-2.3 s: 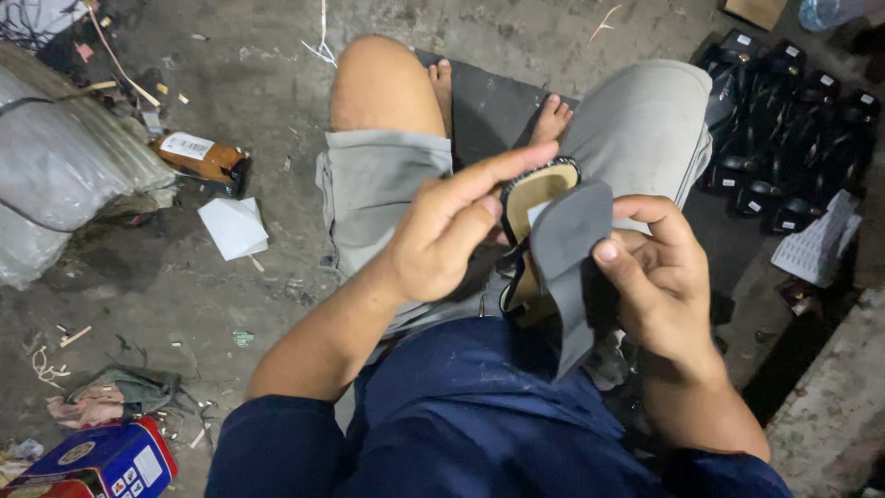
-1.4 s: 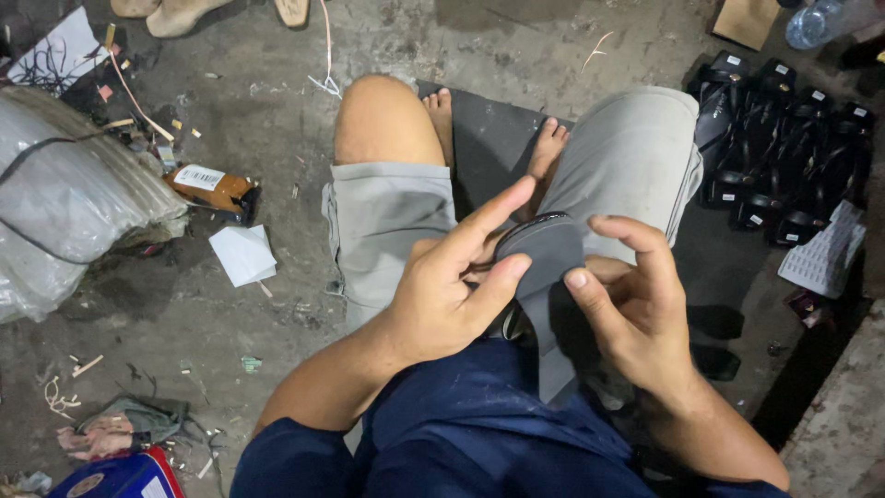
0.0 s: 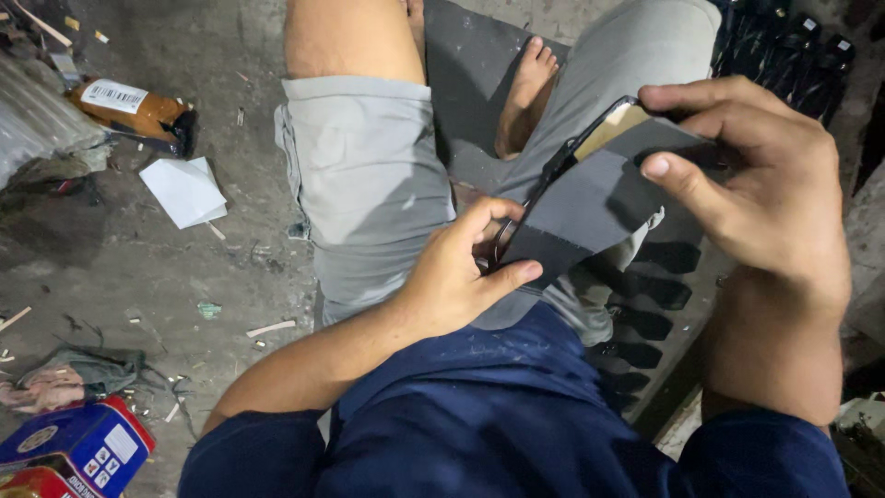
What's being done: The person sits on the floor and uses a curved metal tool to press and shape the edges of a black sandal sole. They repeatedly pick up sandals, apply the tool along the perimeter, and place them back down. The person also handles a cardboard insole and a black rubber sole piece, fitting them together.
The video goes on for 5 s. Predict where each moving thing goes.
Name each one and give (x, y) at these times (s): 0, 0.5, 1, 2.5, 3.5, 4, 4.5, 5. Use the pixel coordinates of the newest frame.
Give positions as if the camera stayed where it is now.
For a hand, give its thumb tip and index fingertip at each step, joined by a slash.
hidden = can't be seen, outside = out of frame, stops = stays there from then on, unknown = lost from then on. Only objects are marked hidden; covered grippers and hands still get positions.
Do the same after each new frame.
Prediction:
black strappy sandal: (574, 155) (592, 151) (595, 198) (577, 218) (561, 173) (570, 170) (586, 186) (770, 294)
black rubber sole: (588, 208) (600, 224) (606, 241) (588, 171) (570, 149) (579, 151) (600, 171) (814, 228)
left hand: (539, 269)/(526, 212) (557, 218)/(513, 176) (579, 239)/(570, 206) (468, 67)/(459, 17) (641, 200)/(646, 180) (646, 202)/(637, 180) (634, 204)/(626, 180) (747, 322)/(773, 267)
right hand: (644, 165)/(666, 142) (659, 175)/(698, 144) (657, 207)/(672, 194) (682, 260)/(693, 187) (630, 216)/(643, 185) (655, 216)/(655, 194) (665, 218)/(654, 196) (829, 350)/(841, 294)

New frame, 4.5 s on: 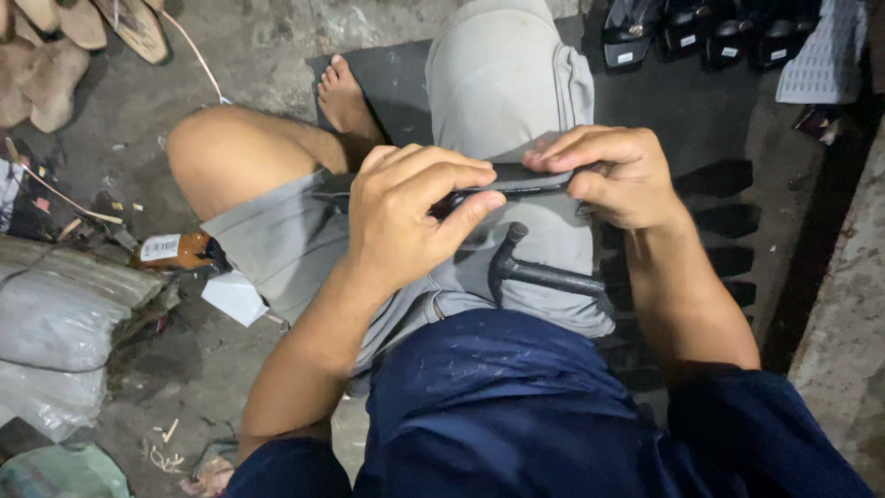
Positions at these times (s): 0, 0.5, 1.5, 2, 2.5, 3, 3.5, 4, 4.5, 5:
black strappy sandal: (463, 196) (557, 300) (447, 255) (446, 235) (441, 233) (454, 124) (412, 134) (404, 205) (410, 252) (386, 216)
black rubber sole: (470, 177) (563, 223) (436, 207) (441, 196) (437, 199) hidden hidden hidden hidden hidden
left hand: (502, 202)/(483, 184) (557, 329)/(533, 278) (417, 311)/(379, 285) (442, 285)/(400, 269) (399, 304)/(396, 266) (406, 247)/(400, 204) (426, 208)/(433, 193) (398, 213)/(402, 200) (357, 255)/(372, 221) (367, 250)/(285, 157)
right hand: (570, 188)/(555, 168) (641, 340)/(638, 274) (455, 281)/(435, 238) (436, 280)/(433, 258) (436, 277)/(433, 256) (460, 228)/(453, 190) (440, 207)/(431, 180) (443, 243)/(433, 221) (470, 273)/(467, 257) (443, 295)/(447, 247)

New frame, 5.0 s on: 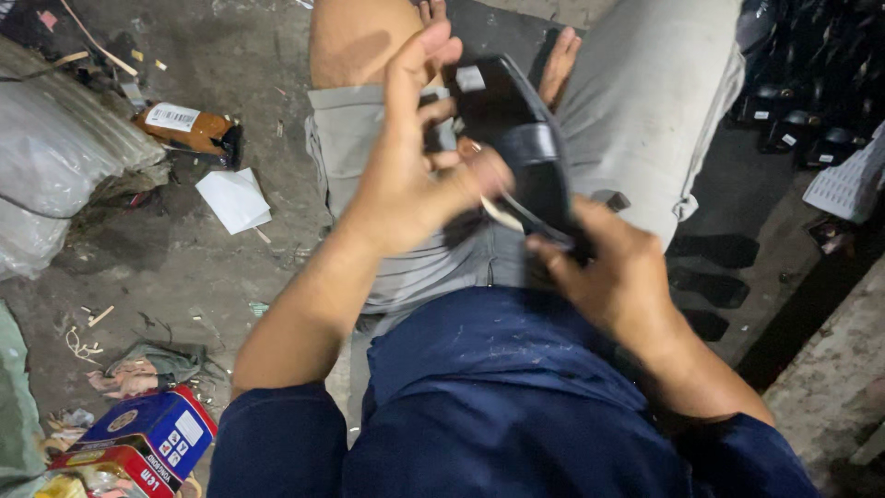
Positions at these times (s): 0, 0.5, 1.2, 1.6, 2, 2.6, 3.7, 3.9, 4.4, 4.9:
black strappy sandal: (519, 155) (514, 190) (538, 191) (534, 196) (546, 201) (555, 215) (542, 209) (535, 212) (543, 211) (553, 221)
black rubber sole: hidden (534, 203) (556, 204) (553, 209) (564, 214) (576, 218) (563, 217) (558, 220) (564, 219) (577, 229)
black-handled cobbler's hammer: (613, 210) (626, 230) (637, 293) (642, 299) (652, 298) (686, 251) (659, 269) (654, 275) (677, 250) (708, 264)
left hand: (509, 176)/(458, 51) (541, 239)/(535, 114) (534, 299)/(548, 124) (539, 286)/(547, 143) (549, 285)/(554, 158) (535, 294)/(557, 111) (539, 271)/(556, 102) (533, 273)/(548, 103) (542, 250)/(546, 110) (559, 266)/(576, 158)
right hand: (526, 258)/(547, 212) (616, 267)/(609, 208) (574, 314)/(574, 300) (574, 316)/(578, 303) (577, 316)/(576, 302) (597, 263)/(604, 246) (571, 271)/(583, 259) (572, 282)/(581, 268) (600, 260)/(606, 247) (604, 278)/(612, 263)

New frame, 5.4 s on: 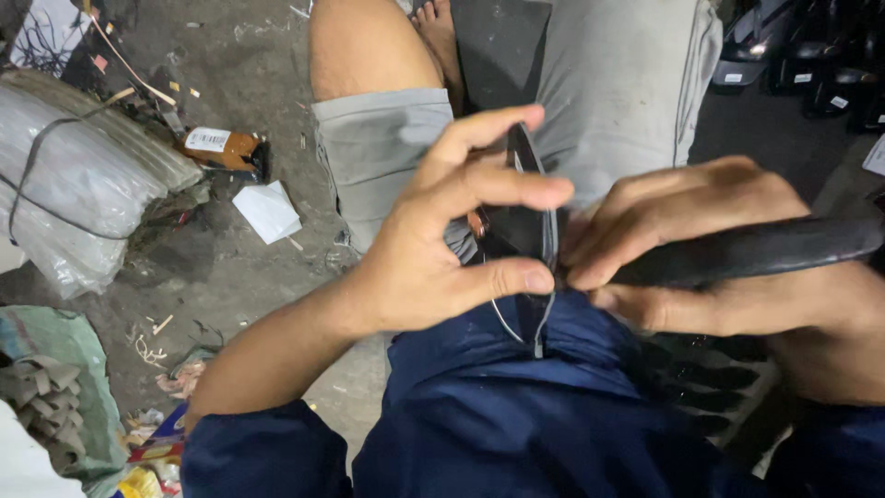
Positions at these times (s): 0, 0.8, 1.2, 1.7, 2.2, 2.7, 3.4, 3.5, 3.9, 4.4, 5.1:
black strappy sandal: (523, 235) (529, 212) (539, 218) (523, 240) (520, 259) (518, 246) (523, 256) (527, 259) (527, 246) (533, 245) (529, 222)
black rubber sole: (552, 238) (551, 212) (567, 222) (555, 244) (536, 270) (539, 280) (542, 279) (546, 262) (543, 253) (541, 240) (542, 218)
black-handled cobbler's hammer: (712, 256) (681, 235) (716, 226) (691, 302) (630, 283) (634, 302) (656, 319) (660, 318) (651, 309) (644, 306) (637, 338)
left hand: (544, 281)/(550, 189) (546, 232)/(548, 194) (565, 252)/(573, 204) (549, 303)/(577, 203) (530, 298)/(565, 237) (533, 309)/(572, 265) (550, 336)/(559, 283) (548, 336)/(571, 260) (546, 335)/(581, 231) (550, 330)/(590, 245) (547, 259)/(492, 117)
right hand: (611, 294)/(603, 275) (596, 246)/(602, 229) (628, 263)/(620, 242) (602, 300)/(605, 286) (568, 294)/(572, 280) (571, 309)/(576, 296) (589, 339)/(585, 321) (595, 342)/(589, 322) (587, 323)/(579, 302) (585, 331)/(581, 316) (568, 345)/(591, 289)

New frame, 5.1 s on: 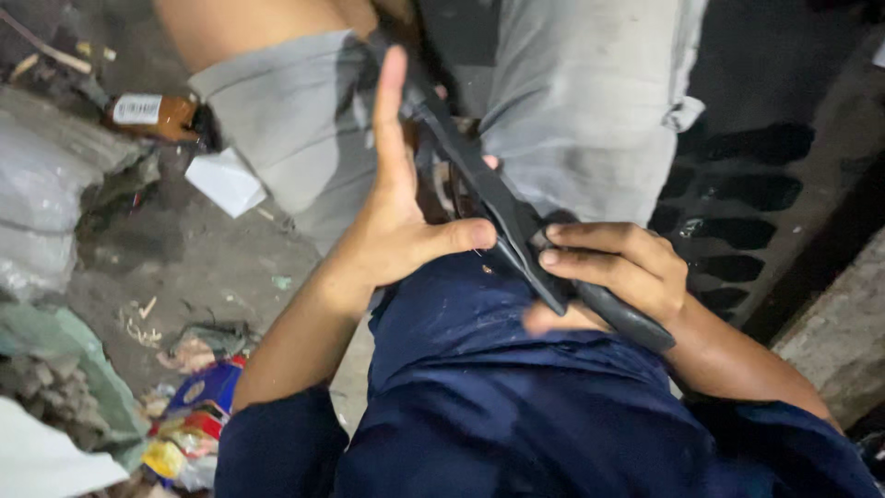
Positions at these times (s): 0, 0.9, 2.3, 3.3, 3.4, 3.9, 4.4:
black strappy sandal: (470, 194) (467, 167) (471, 232) (490, 255) (489, 256) (481, 230) outside
black rubber sole: (484, 187) (485, 165) (482, 238) (496, 251) (495, 252) (487, 221) hidden
black-handled cobbler's hammer: (608, 304) (624, 306) (596, 252) (613, 224) (617, 222) (581, 216) (553, 212)
left hand: (493, 237)/(409, 67) (506, 297)/(492, 175) (461, 262)/(422, 97) (469, 252)/(458, 134) (475, 249)/(463, 130) (476, 225)/(451, 62) (595, 151)/(692, 69)
right hand: (536, 319)/(554, 256) (546, 313)/(545, 299) (521, 270)/(518, 247) (530, 264)/(526, 242) (532, 263)/(525, 240) (573, 257)/(531, 194) (655, 157)/(644, 124)

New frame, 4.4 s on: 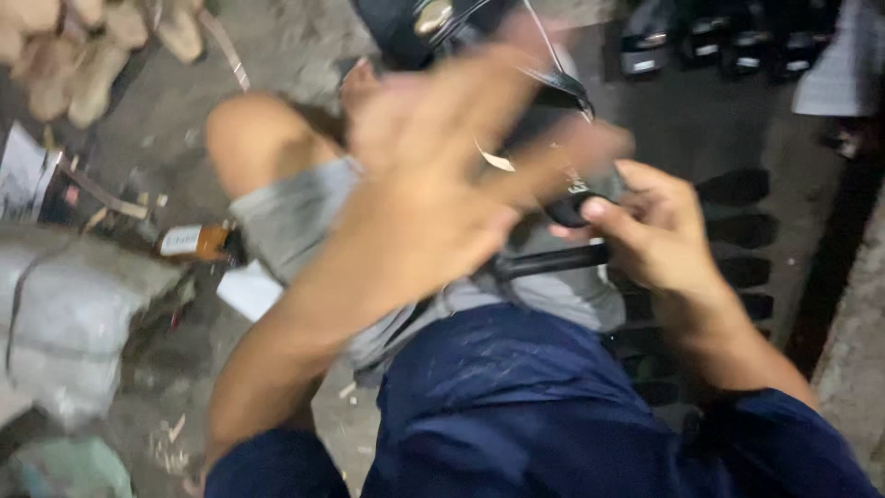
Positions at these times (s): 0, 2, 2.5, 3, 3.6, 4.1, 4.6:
black strappy sandal: (512, 97) hidden hidden outside outside outside hidden
left hand: (507, 210)/(549, 147) (266, 74)/(233, 57) (266, 65)/(233, 54) (262, 69)/(228, 56) (256, 80)/(229, 68) (260, 97)/(230, 79) outside

